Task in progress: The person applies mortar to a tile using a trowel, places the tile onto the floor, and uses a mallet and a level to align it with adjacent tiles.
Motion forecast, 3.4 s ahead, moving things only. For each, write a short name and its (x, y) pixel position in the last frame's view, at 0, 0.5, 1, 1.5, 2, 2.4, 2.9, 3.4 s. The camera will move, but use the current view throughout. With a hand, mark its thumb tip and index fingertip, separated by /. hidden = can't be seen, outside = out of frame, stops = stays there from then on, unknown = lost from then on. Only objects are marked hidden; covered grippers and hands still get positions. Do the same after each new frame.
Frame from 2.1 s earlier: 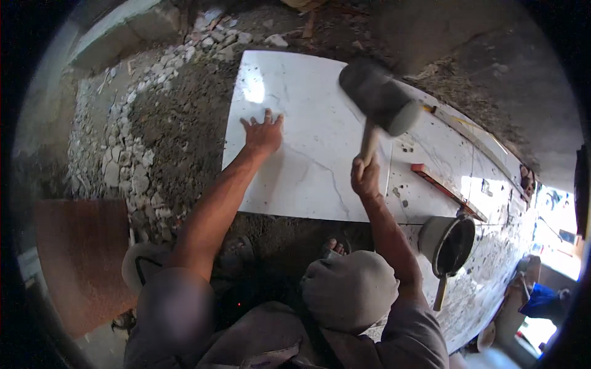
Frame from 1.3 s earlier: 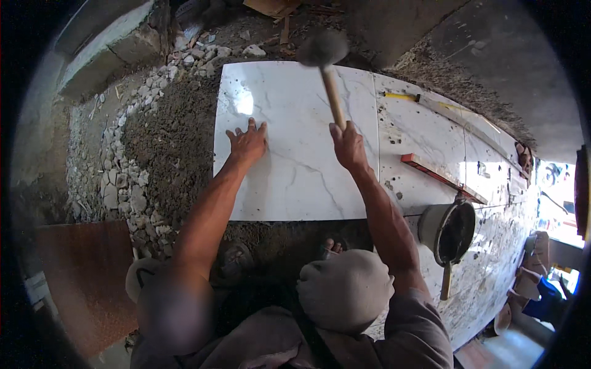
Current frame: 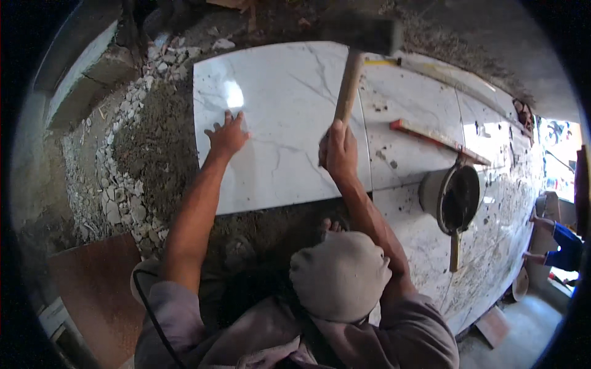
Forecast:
rubber mallet with wooden handle: (356, 57) (303, 84) (306, 58) (299, 112) (314, 136) (277, 142) (263, 155) (229, 76)
left hand: (249, 142)/(240, 119) (255, 135)/(245, 110) (249, 138)/(238, 111) (236, 133)/(235, 113) (229, 115)/(237, 101) (231, 122)/(240, 104) (224, 116)/(228, 107) (251, 176)/(254, 166)
right hand: (333, 129)/(326, 142) (316, 122)/(323, 130) (298, 129)/(303, 133) (316, 171)/(324, 168) (314, 180)/(321, 179) (308, 189)/(318, 185) (294, 189)/(306, 186) (255, 130)/(268, 128)

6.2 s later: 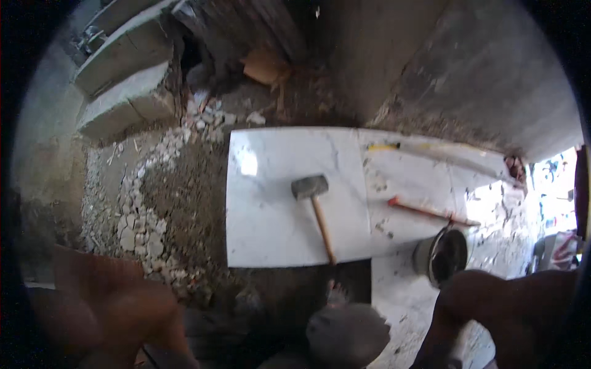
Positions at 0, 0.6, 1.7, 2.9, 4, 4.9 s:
rubber mallet with wooden handle: (315, 203) (315, 203) (315, 203) (390, 148) (378, 118) (377, 143)
right hand: (536, 247)/(540, 229) (483, 219)/(488, 206) (377, 197)/(383, 183) (360, 166)/(362, 160) (360, 119)/(359, 121) (367, 148)/(365, 149)

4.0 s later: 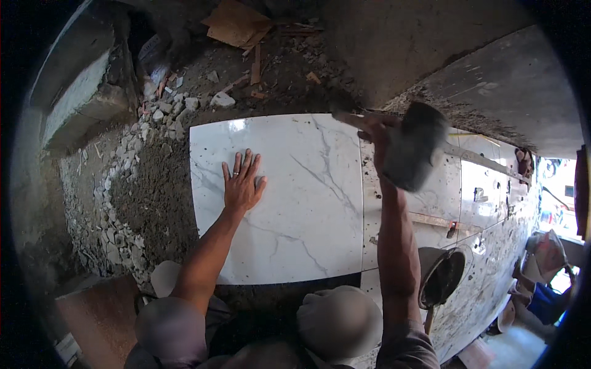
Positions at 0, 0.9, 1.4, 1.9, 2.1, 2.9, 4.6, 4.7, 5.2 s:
rubber mallet with wooden handle: (399, 140) (390, 179) (402, 233) (389, 267) (354, 255) (329, 173) (281, 141) (282, 143) (245, 149)
right hand: (367, 123)/(365, 120) (373, 166)/(370, 163) (374, 210)/(372, 207) (353, 240)/(350, 233) (330, 239)/(327, 233) (309, 162)/(308, 159) (242, 146)/(243, 143) (237, 145)/(238, 142) (213, 142)/(220, 135)

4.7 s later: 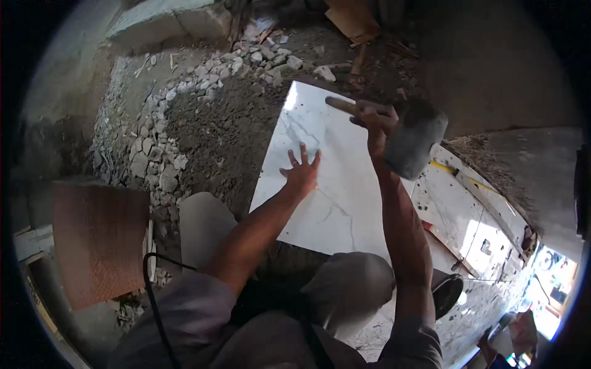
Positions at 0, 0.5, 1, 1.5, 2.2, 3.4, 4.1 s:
rubber mallet with wooden handle: (397, 129) (367, 118) (374, 179) (338, 220) (376, 209) (384, 204) (384, 204)
left hand: (318, 188)/(319, 153) (322, 173)/(326, 151) (296, 158)/(302, 149) (298, 152)/(303, 148) (291, 171)/(304, 144) (283, 166)/(297, 138) (286, 169)/(300, 141)
right hand: (358, 114)/(356, 112) (342, 101)/(346, 99) (365, 159)/(365, 159) (324, 196)/(325, 196) (358, 203)/(359, 212) (418, 328)/(421, 331) (403, 336)/(407, 333)

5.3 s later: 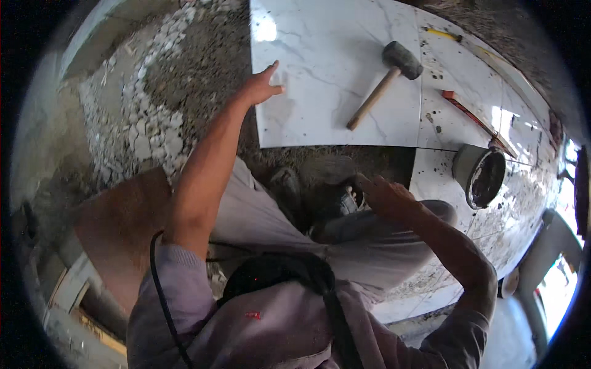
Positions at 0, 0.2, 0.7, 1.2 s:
mortar trowel with wooden handle: (344, 173) (307, 179) (289, 161) (393, 169)
left hand: (284, 91)/(274, 63) (256, 127)/(242, 109) (268, 293)/(259, 277) (269, 287)/(261, 271)
right hand: (371, 201)/(364, 180) (335, 203)/(328, 181) (309, 189)/(303, 168) (398, 198)/(398, 186)

